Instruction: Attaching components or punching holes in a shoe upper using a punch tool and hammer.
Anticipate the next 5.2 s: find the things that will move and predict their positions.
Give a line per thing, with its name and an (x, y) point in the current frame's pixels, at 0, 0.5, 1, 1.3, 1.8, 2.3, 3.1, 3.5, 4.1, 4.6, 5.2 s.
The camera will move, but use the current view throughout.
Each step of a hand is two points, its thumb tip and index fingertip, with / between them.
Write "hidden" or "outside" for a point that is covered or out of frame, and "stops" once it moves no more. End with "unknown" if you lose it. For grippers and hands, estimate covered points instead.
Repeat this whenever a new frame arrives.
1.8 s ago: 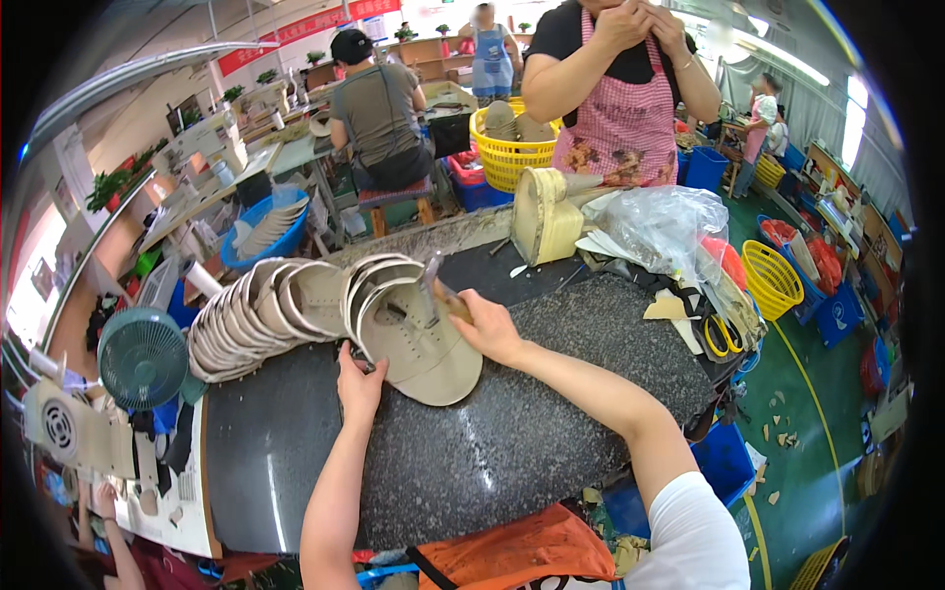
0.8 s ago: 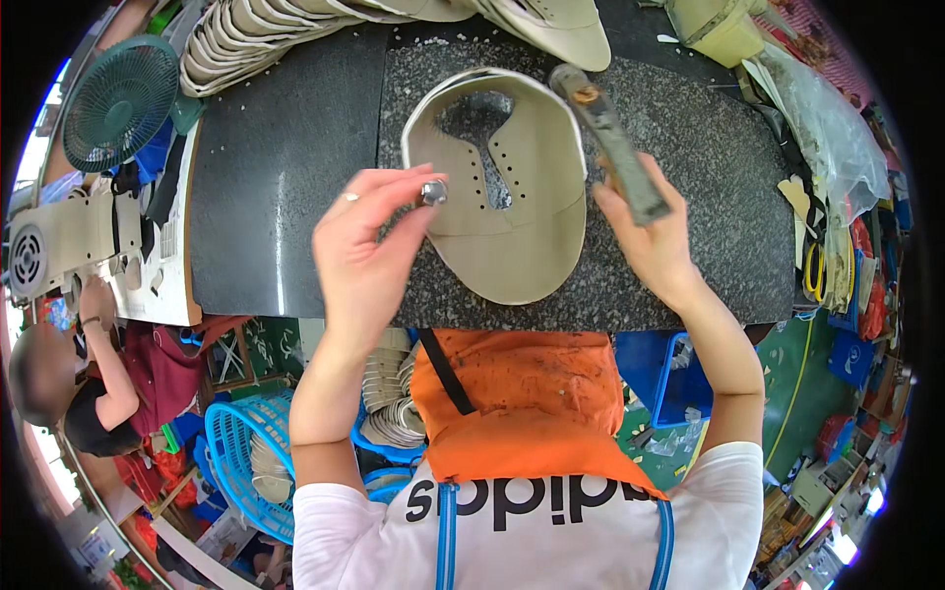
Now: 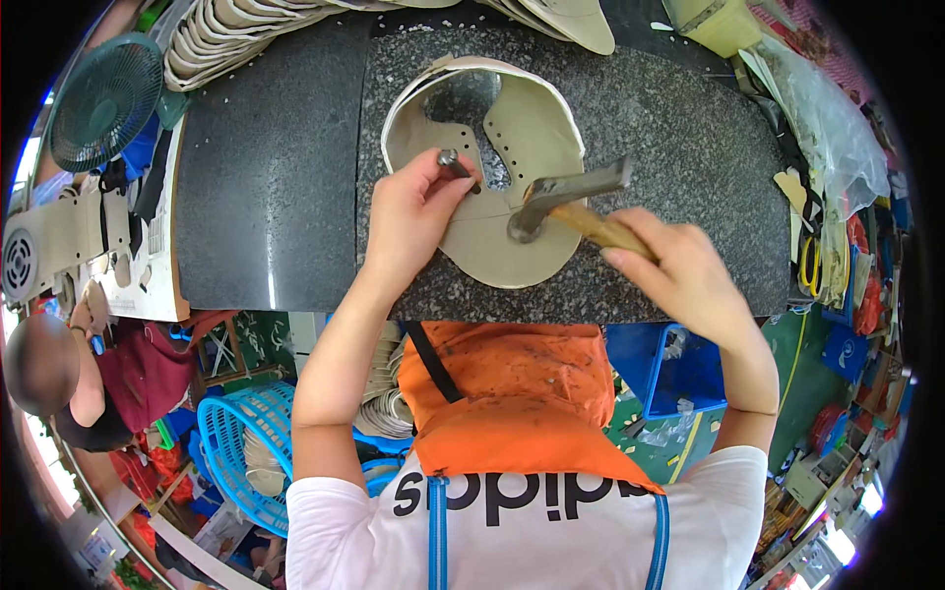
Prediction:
wooden-handled hammer: (583, 217) (632, 93) (585, 149) hidden (785, 20) (748, 6) (585, 157) (594, 132) (713, 86) (608, 187) (611, 203)
metal punch tool: (456, 168) (445, 149) (450, 154) (467, 143) (463, 131) (457, 119) (489, 112) (504, 117) (516, 129) (508, 133) (515, 151)
beige shoe upper: (487, 177) (488, 171) (492, 182) (500, 178) (498, 181) (493, 184) (506, 180) stops
left hand: (468, 180)/(471, 165) (454, 156)/(457, 144) (455, 156)/(461, 147) (466, 152)/(475, 145) (464, 139)/(475, 136) (467, 129)/(471, 123) (499, 125)/(501, 118) (497, 127)/(501, 117) (514, 142)/(519, 134) (508, 148)/(517, 138) (515, 163)/(524, 153)
right hand: (618, 257)/(620, 224) (644, 171)/(664, 163) (619, 198)/(633, 169) (781, 102)/(751, 93) (746, 95)/(728, 72) (748, 84)/(740, 75) (608, 192)/(631, 185) (619, 182)/(650, 167) (703, 150)/(721, 142) (628, 225)/(652, 218) (624, 239)/(649, 232)

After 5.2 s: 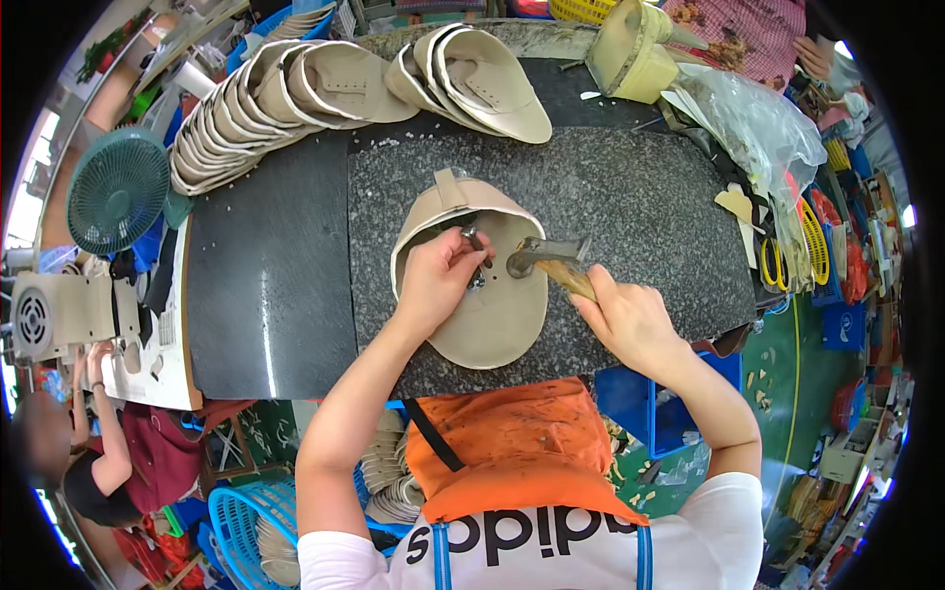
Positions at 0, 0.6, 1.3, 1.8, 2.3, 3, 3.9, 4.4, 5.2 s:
wooden-handled hammer: (561, 271) (573, 290) (575, 275) (504, 229) (470, 260) (588, 183) (542, 101) (567, 114) (516, 206)
metal punch tool: (475, 243) (477, 250) (481, 276) hidden hidden hidden (440, 157) (444, 176) (380, 279)
beige shoe upper: (474, 274) (473, 273) (470, 275) (469, 272) (452, 282) (265, 242) stops
beige shoe upper: (493, 84) (493, 84) (493, 84) (493, 84) (493, 84) (501, 86) (495, 122) (509, 131) (477, 265)
left hand: (477, 254)/(483, 244) (481, 258)/(484, 250) (476, 292)/(484, 277) (480, 335)/(491, 313) (381, 289)/(348, 257) (474, 110)/(394, 91) (459, 160)/(416, 111) (465, 184)/(423, 140) (407, 278)/(388, 244)
right hand: (578, 299)/(599, 287) (584, 321)/(604, 305) (594, 305)/(613, 290) (523, 259)/(544, 248) (495, 283)/(510, 263) (583, 211)/(592, 198) (518, 135)/(540, 123) (545, 140)/(564, 126) (499, 252)/(524, 219)

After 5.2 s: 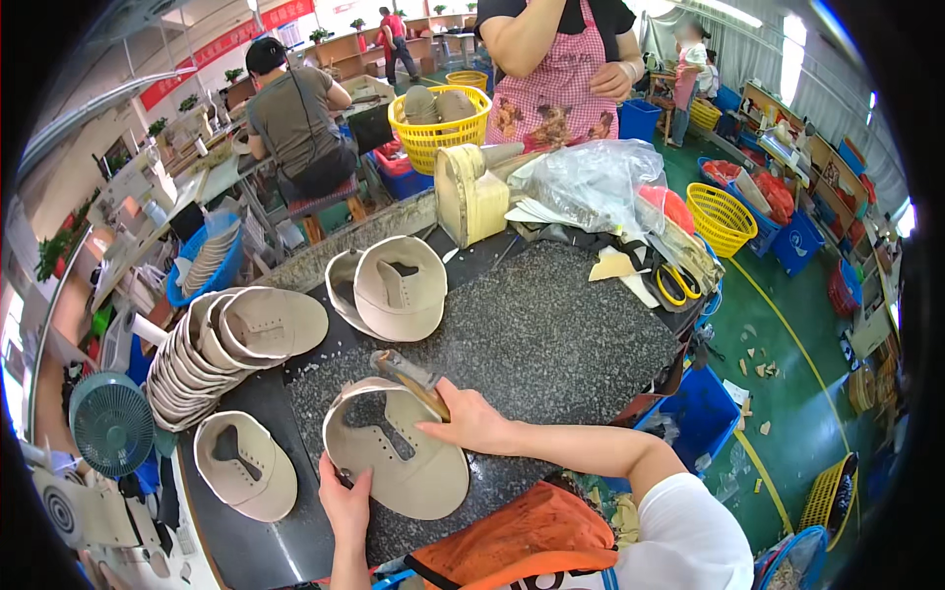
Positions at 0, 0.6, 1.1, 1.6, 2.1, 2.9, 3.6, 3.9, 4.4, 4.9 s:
wooden-handled hammer: (419, 388) (421, 389) (425, 372) (447, 431) (419, 391) (419, 420) (419, 370) (441, 268) (413, 413) (408, 415)
metal punch tool: (344, 478) (325, 488) (357, 448) (386, 464) (374, 456) (363, 440) (362, 428) (375, 422) (338, 433) (353, 423)
beige shoe upper: (397, 450) (397, 459) (387, 460) (398, 465) (398, 466) (400, 461) (395, 462) (401, 461) (378, 467) (375, 464)
left hand: (365, 471)/(340, 450) (330, 492)/(317, 461) (366, 459)/(359, 447) (393, 469)/(389, 462) (382, 457)/(381, 454) (373, 441)/(373, 435) (369, 429)/(372, 424) (377, 427)/(378, 426) (348, 437)/(345, 434) (360, 428)/(358, 421)
right hand: (420, 429)/(432, 394) (425, 424)/(436, 397) (429, 413)/(441, 386) (479, 449)/(464, 420) (453, 428)/(453, 402) (457, 429)/(456, 406) (450, 400)/(458, 380) (435, 334)/(433, 317) (442, 426)/(452, 408) (435, 424)/(445, 406)

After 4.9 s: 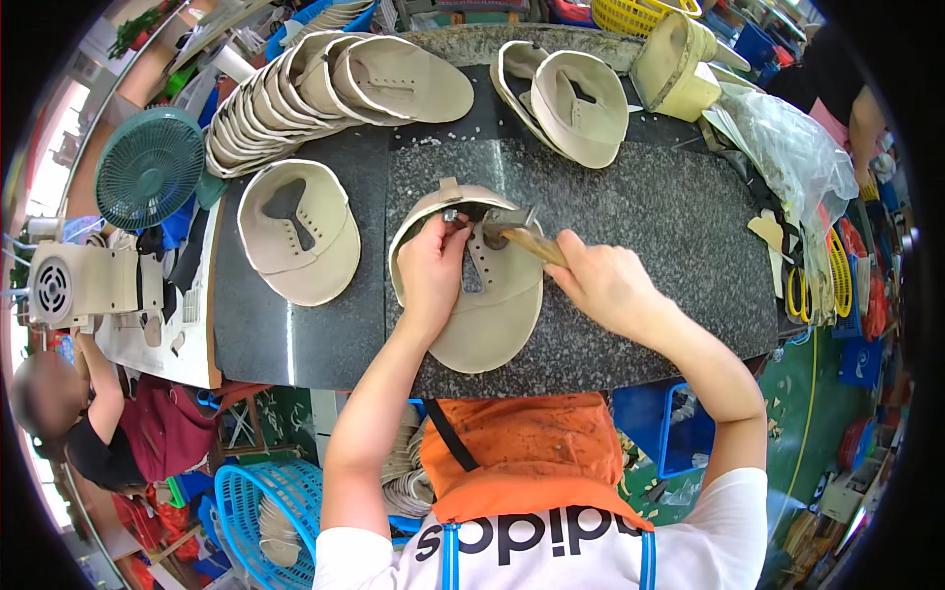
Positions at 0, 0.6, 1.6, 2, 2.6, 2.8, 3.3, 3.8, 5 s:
wooden-handled hammer: (530, 240) (552, 263) (544, 229) (559, 273) (560, 285) (671, 181) (528, 272) (643, 108) (668, 183)
metal punch tool: (455, 220) (463, 232) (483, 245) (468, 250) (476, 257) (476, 267) (386, 268) hidden (434, 310)
beige shoe upper: (472, 279) (473, 280) (474, 284) (474, 283) (474, 285) (465, 288) (472, 283) (293, 264) (298, 256)
beige shoe upper: (580, 108) (580, 108) (580, 108) (580, 108) (580, 108) (580, 108) (580, 108) (585, 107) (450, 311)
left hand: (461, 229)/(461, 221) (463, 236)/(468, 226) (473, 254)/(477, 248) (475, 259)/(481, 248) (480, 268)/(486, 259) (480, 274)/(487, 265) (396, 266)/(398, 249) (278, 247)/(251, 221) (439, 319)/(442, 308)
right hand: (556, 265)/(575, 252) (575, 296)/(594, 284) (580, 276)/(606, 260) (586, 303)/(606, 290) (585, 319)/(606, 306) (638, 276)/(661, 266) (556, 301)/(575, 287) (612, 133)/(634, 135) (636, 285)/(613, 244)

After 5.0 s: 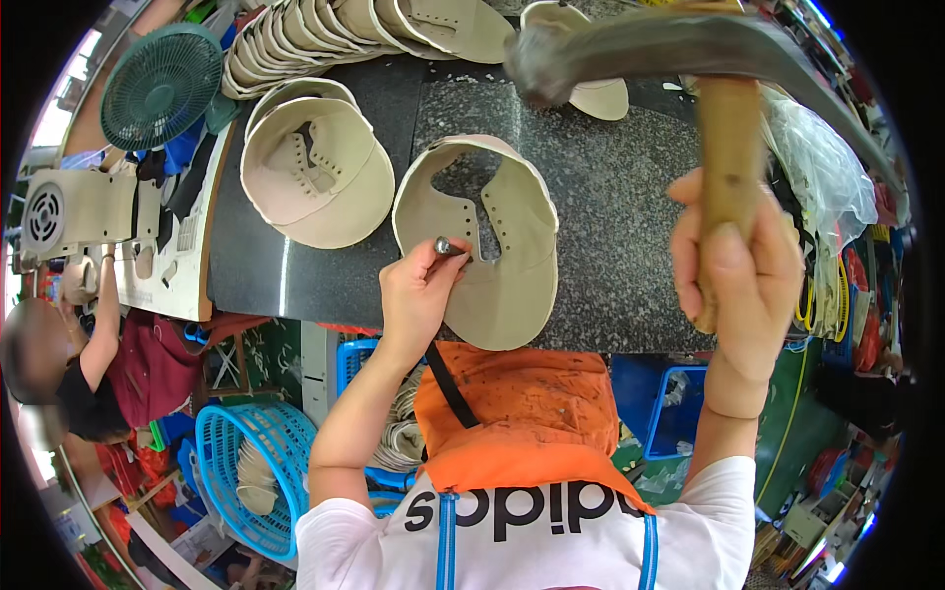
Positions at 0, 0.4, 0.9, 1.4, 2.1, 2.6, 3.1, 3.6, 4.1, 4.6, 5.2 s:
wooden-handled hammer: (728, 140) (570, 216) (558, 223) (577, 178) (711, 70) (533, 219) (652, 78) (536, 218) (559, 241) (561, 250) (560, 266)
metal punch tool: (449, 249) (436, 231) (431, 216) (441, 206) (455, 193) (439, 187) (473, 185) (453, 195) (449, 194) (452, 205) (448, 222)
beige shoe upper: (483, 240) (470, 246) (473, 249) (474, 248) (479, 249) (467, 252) (471, 245) (468, 251) (463, 248) (459, 251) (456, 253)
left hand: (453, 260)/(457, 248) (447, 240)/(453, 229) (446, 227)/(452, 219) (447, 211)/(456, 209) (460, 205)/(464, 196) (449, 195)/(453, 184) (465, 200)/(469, 190) (460, 201)/(465, 192) (463, 208)/(466, 196) (462, 216)/(466, 207) (468, 238)/(468, 225)
right hand: (695, 228)/(663, 191) (602, 264)/(613, 237) (591, 262)/(620, 246) (603, 231)/(626, 210) (665, 144)/(663, 128) (555, 249)/(578, 237) (579, 188)/(609, 180) (556, 249)/(579, 239) (577, 274)/(604, 260) (583, 288)/(608, 274) (580, 304)/(606, 293)

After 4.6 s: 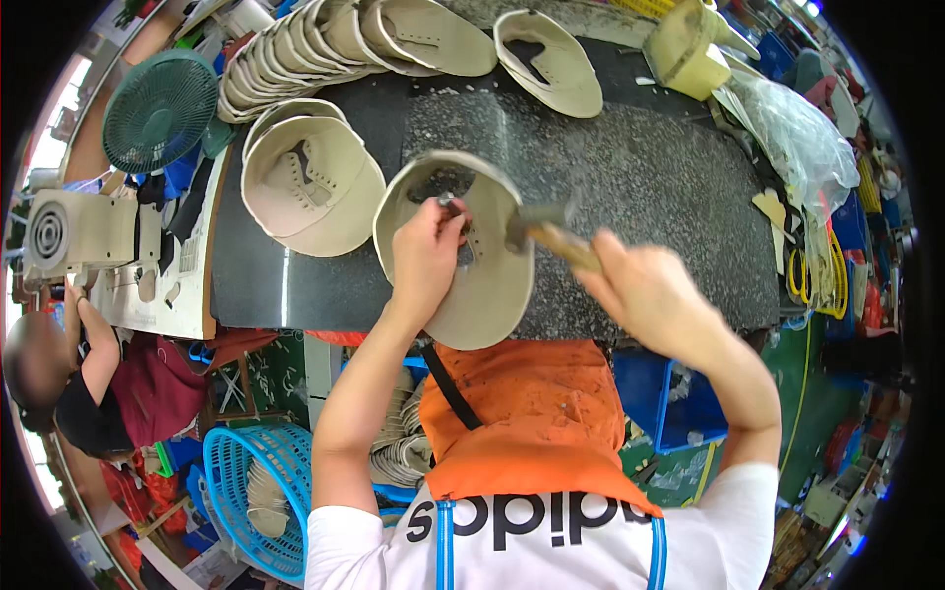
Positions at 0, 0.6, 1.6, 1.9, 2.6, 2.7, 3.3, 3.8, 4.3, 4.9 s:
wooden-handled hammer: (558, 242) (558, 257) (632, 77) (614, 65) (621, 177) (649, 159) (588, 156) (611, 167) (521, 173) (537, 190)
metal punch tool: (450, 206) (448, 223) (388, 193) (260, 137) (446, 231) (442, 233) (441, 224) (438, 208) (464, 211) (440, 194)
beige shoe upper: (459, 251) (456, 253) (442, 268) (311, 173) (306, 158) stops
beige shoe upper: (548, 63) (548, 63) (566, 75) (551, 76) (479, 232) (474, 235) (477, 239) (478, 235) (481, 239) (474, 233)
left hand: (461, 217)/(464, 208) (467, 238)/(467, 225) (377, 201)/(373, 181) (263, 143)/(258, 132) (455, 237)/(460, 226) (452, 239)/(458, 227) (448, 231)/(455, 224) (445, 213)/(450, 203) (454, 224)/(455, 213) (444, 201)/(445, 197)
right hand: (581, 277)/(605, 263) (579, 294)/(605, 281) (600, 79)/(627, 84) (595, 83)/(608, 81) (608, 232)/(615, 204) (647, 218)/(636, 184) (612, 219)/(612, 175) (623, 223)/(631, 201) (570, 220)/(585, 195) (575, 234)/(587, 205)

